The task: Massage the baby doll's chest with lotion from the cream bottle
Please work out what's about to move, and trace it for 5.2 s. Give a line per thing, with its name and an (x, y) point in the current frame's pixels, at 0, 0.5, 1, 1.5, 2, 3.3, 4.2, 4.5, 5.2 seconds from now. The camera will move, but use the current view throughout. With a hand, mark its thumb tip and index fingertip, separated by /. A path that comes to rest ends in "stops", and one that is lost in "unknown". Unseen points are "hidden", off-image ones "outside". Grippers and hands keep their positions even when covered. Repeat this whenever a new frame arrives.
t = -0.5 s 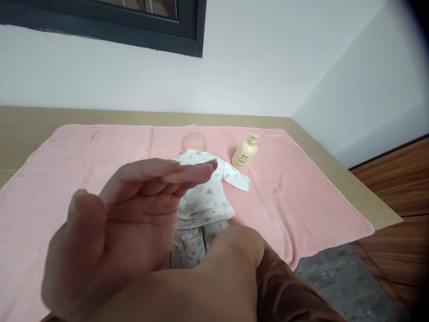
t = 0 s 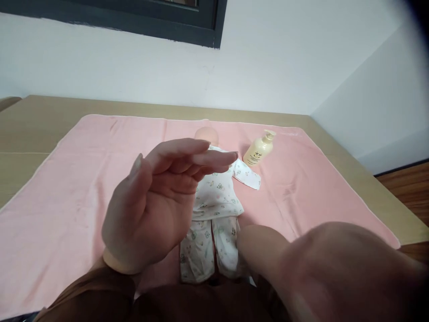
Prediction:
baby doll in white printed pajamas: (214, 197) (214, 197) (204, 193) (204, 193) (205, 192) (204, 194) (210, 192) (203, 193) (207, 191)
left hand: (142, 146)/(199, 147) (195, 143)/(199, 139) (192, 152)/(197, 150) (193, 152)/(197, 148) (196, 156)/(197, 148) (197, 157)/(199, 149) (203, 166)/(210, 157) (197, 155)/(196, 149) (201, 165)/(202, 155)

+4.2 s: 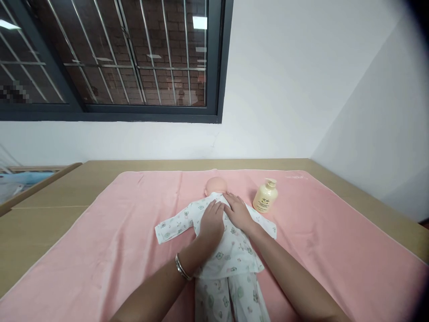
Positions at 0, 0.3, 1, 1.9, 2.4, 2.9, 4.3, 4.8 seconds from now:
left hand: (218, 213)/(224, 204) (212, 202)/(211, 196) (216, 212)/(217, 202) (212, 203)/(212, 196) (218, 214)/(218, 203) (218, 208)/(217, 200) (207, 206)/(207, 196) (208, 204)/(209, 196)
right hand: (224, 203)/(223, 193) (221, 209)/(222, 198) (223, 204)/(224, 194) (220, 208)/(223, 194) (225, 203)/(224, 196) (226, 201)/(222, 202) (220, 215)/(217, 201) (218, 218)/(213, 205)

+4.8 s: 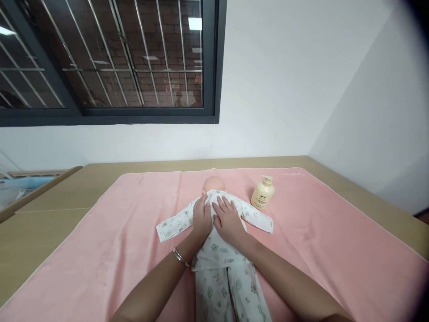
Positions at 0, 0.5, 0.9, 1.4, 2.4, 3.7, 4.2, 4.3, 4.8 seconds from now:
left hand: (207, 203)/(208, 195) (224, 191)/(228, 188) (240, 169)/(249, 172) (241, 175)/(248, 179) (203, 197)/(209, 189) (189, 199)/(219, 194) (196, 197)/(207, 184) (205, 199)/(216, 187) (211, 195)/(209, 187)
right hand: (217, 215)/(212, 203) (234, 203)/(238, 182) (263, 183)/(264, 172) (262, 182)/(262, 173) (217, 220)/(210, 202) (206, 248)/(209, 207) (191, 264)/(197, 215) (197, 257)/(201, 214) (218, 200)/(213, 188)

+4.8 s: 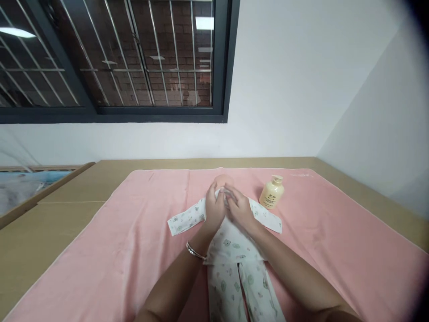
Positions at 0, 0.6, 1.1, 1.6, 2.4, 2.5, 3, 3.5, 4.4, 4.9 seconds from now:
left hand: (222, 191)/(220, 184) (215, 195)/(220, 196) (211, 195)/(218, 195) (225, 201)/(223, 194) (224, 206)/(222, 196) (221, 201)/(220, 193) (222, 201)/(221, 193) (226, 211)/(226, 201) (222, 201)/(222, 193) (223, 201)/(221, 192)
right hand: (229, 197)/(224, 185) (225, 209)/(221, 197) (225, 211)/(218, 201) (232, 197)/(233, 188) (232, 200)/(229, 193) (229, 207)/(225, 197) (232, 200)/(232, 191) (232, 199)/(232, 190) (231, 202)/(230, 192) (232, 206)/(233, 197)

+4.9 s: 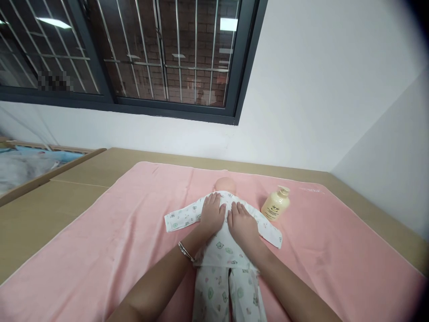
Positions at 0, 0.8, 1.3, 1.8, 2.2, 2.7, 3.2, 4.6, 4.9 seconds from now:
left hand: (222, 204)/(221, 194) (222, 204)/(221, 196) (222, 204)/(223, 196) (222, 204)/(224, 196) (221, 205)/(221, 195) (224, 211)/(222, 201) (222, 203)/(221, 195) (220, 205)/(223, 198) (241, 220)/(244, 206)

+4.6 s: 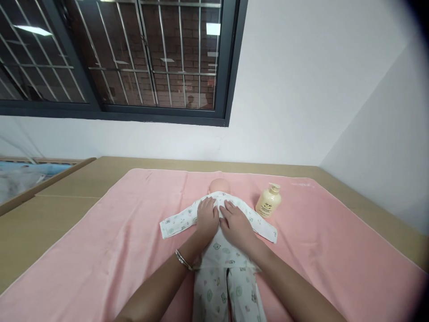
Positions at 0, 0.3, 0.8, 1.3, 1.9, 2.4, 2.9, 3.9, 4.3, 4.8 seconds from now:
left hand: (215, 207)/(218, 200) (236, 220)/(238, 207) (246, 173)/(257, 176) (244, 196)/(259, 196) (214, 194)/(233, 196) (210, 195)/(229, 196) (224, 202)/(239, 199) (222, 203)/(238, 197) (215, 200)/(219, 196) (219, 208)/(220, 200)
right hand: (224, 218)/(218, 206) (237, 204)/(234, 192) (266, 190)/(267, 179) (243, 199)/(241, 188) (210, 239)/(208, 212) (205, 253)/(210, 214) (219, 224)/(218, 199) (217, 233)/(215, 207) (220, 218)/(214, 201) (228, 203)/(228, 195)

